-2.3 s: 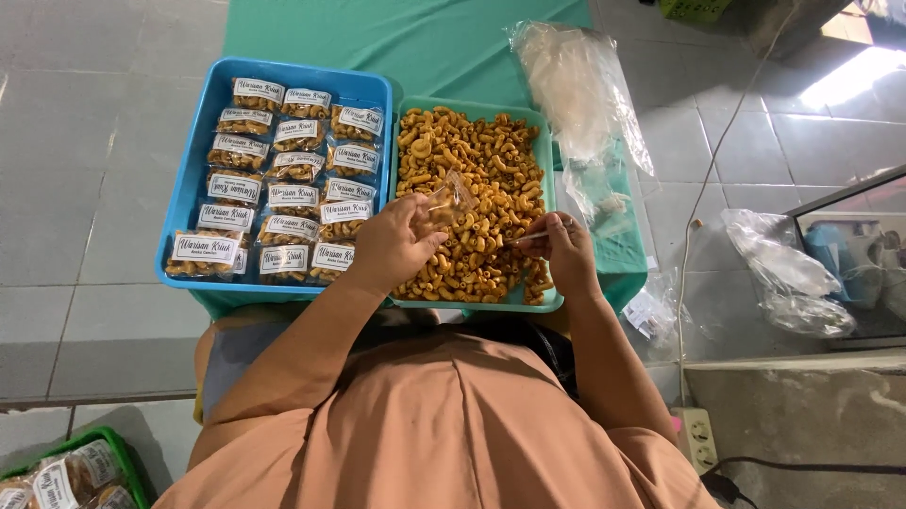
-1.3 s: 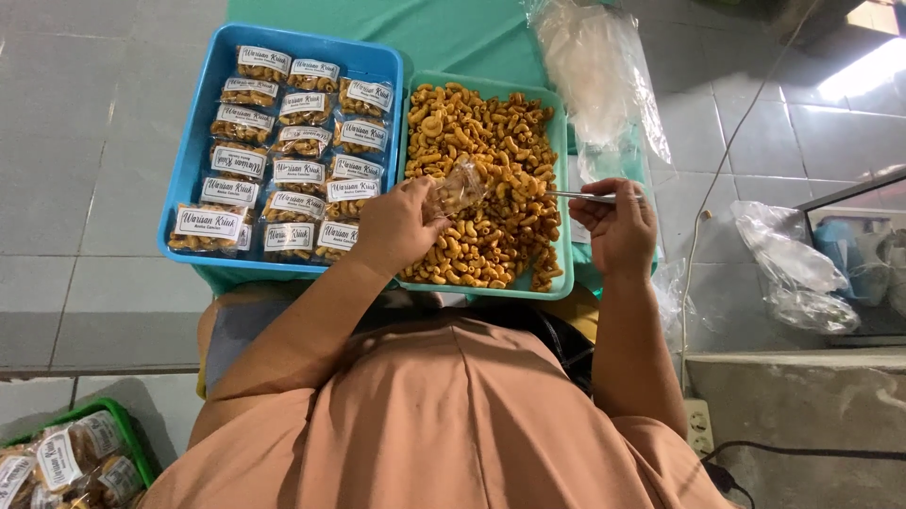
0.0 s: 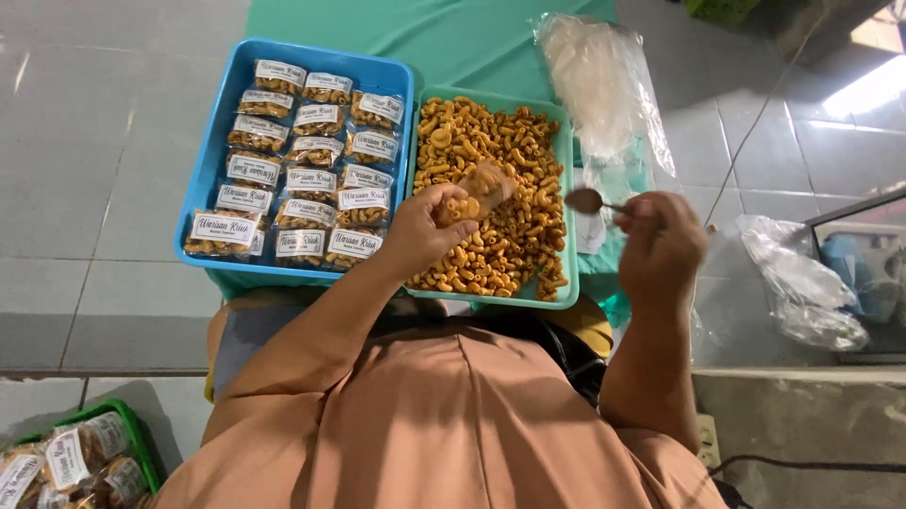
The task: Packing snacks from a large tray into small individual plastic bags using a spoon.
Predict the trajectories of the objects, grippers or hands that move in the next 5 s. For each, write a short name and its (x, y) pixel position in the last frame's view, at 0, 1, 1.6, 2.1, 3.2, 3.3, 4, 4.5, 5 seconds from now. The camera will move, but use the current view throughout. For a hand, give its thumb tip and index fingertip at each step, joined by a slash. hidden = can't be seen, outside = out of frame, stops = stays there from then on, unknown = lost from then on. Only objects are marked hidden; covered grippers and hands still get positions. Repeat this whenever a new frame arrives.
metal spoon: (620, 209) (561, 205) (577, 179) (542, 183) (552, 218) (544, 217) (593, 181) (548, 191) (558, 200)
small clear plastic snack bag: (471, 195) (469, 196) (483, 195) (496, 184) (471, 171) (470, 174) (474, 183) (501, 192) (493, 189)
left hand: (473, 222)/(462, 193) (465, 226)/(455, 191) (480, 224)/(467, 184) (491, 211)/(480, 175) (479, 213)/(454, 168) (479, 215)/(452, 165) (470, 217)/(456, 169) (499, 233)/(485, 187) (498, 229)/(484, 194)
right hand: (648, 201)/(625, 211) (613, 191)/(589, 198) (642, 163)/(615, 171) (575, 164)/(555, 174) (578, 192)/(557, 210) (572, 193)/(548, 207) (656, 170)/(627, 176) (580, 169)/(559, 182) (578, 231)/(560, 215)

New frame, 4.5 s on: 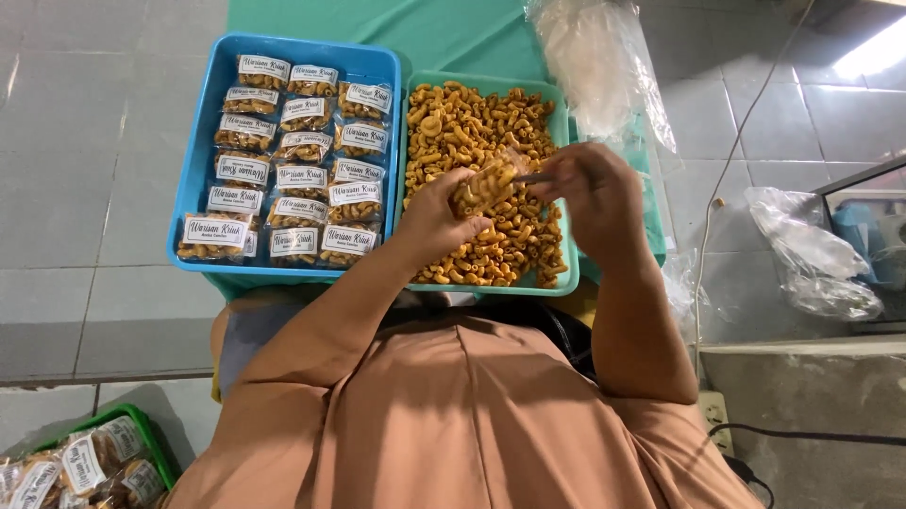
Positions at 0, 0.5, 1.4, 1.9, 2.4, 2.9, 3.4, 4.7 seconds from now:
metal spoon: (538, 178) (546, 188) (519, 211) (522, 221) (515, 226) (521, 229) hidden (554, 207)
small clear plastic snack bag: (493, 181) (485, 178) (498, 195) (499, 206) (499, 216) (505, 219) (501, 220) (503, 201)
left hand: (493, 223)/(477, 176) (491, 219)/(476, 184) (491, 236)/(496, 198) (502, 241)/(507, 212) (500, 205)/(517, 218) (494, 209)/(518, 174) (500, 212)/(521, 169) (488, 255)/(490, 204)
right hand: (570, 154)/(549, 168) (567, 221)/(550, 204) (556, 222)/(534, 219) (564, 207)/(538, 211) (542, 234)/(531, 232) (547, 247)/(520, 233) (529, 246)/(503, 233) (600, 217)/(579, 212)

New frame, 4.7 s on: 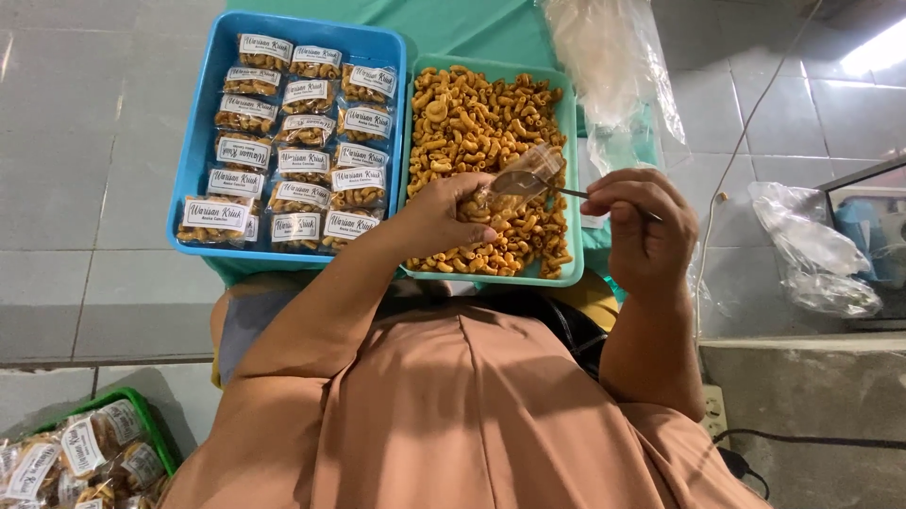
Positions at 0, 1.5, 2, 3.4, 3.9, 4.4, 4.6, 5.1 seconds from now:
metal spoon: (569, 192) (566, 191) (595, 168) (540, 193) (566, 186) (575, 191) (576, 190) (588, 187)
small clear plastic snack bag: (512, 187) (501, 218) (501, 191) (505, 196) stops
left hand: (496, 242)/(499, 189) (487, 246)/(491, 221) (480, 233)/(483, 200) (480, 230)/(481, 189) (483, 231)/(483, 200) (485, 231)/(484, 211) (486, 230)/(484, 210) (489, 233)/(493, 208)
right hand: (617, 202)/(594, 198) (623, 155)/(597, 174) (675, 148)/(643, 161) (599, 183)/(571, 191) (623, 160)/(589, 178) (634, 165)/(600, 185) (645, 161)/(607, 180) (654, 160)/(617, 179)

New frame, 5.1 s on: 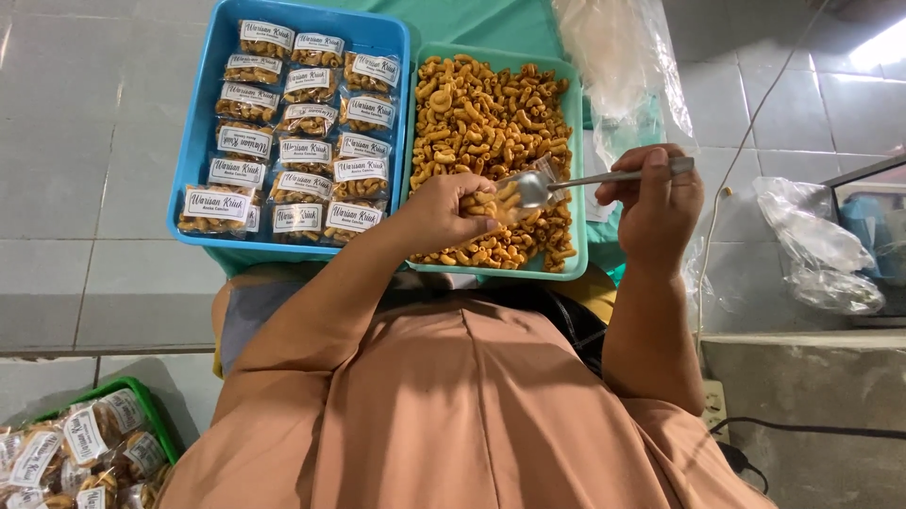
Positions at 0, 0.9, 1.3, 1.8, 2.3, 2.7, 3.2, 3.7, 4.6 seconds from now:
metal spoon: (595, 180) (521, 197) stops
small clear plastic snack bag: (510, 194) (479, 145) (511, 198) (472, 141) (471, 140) (468, 136) (459, 131) (462, 131) (446, 125)
left hand: (493, 226)/(497, 200) (478, 185)/(482, 161) (507, 248)/(514, 209) (473, 200)/(468, 163) (469, 199)/(473, 165) (465, 193)/(468, 155) (460, 187)/(465, 153) (461, 187)/(469, 153) (425, 153)/(451, 143)
right hand: (663, 152)/(625, 172) (541, 207)/(522, 189) (536, 195)/(537, 182) (592, 200)/(591, 189) (587, 195)/(587, 194) (590, 192)/(594, 189) (595, 198)/(597, 201) (590, 191)/(596, 195) (586, 202)/(590, 193)

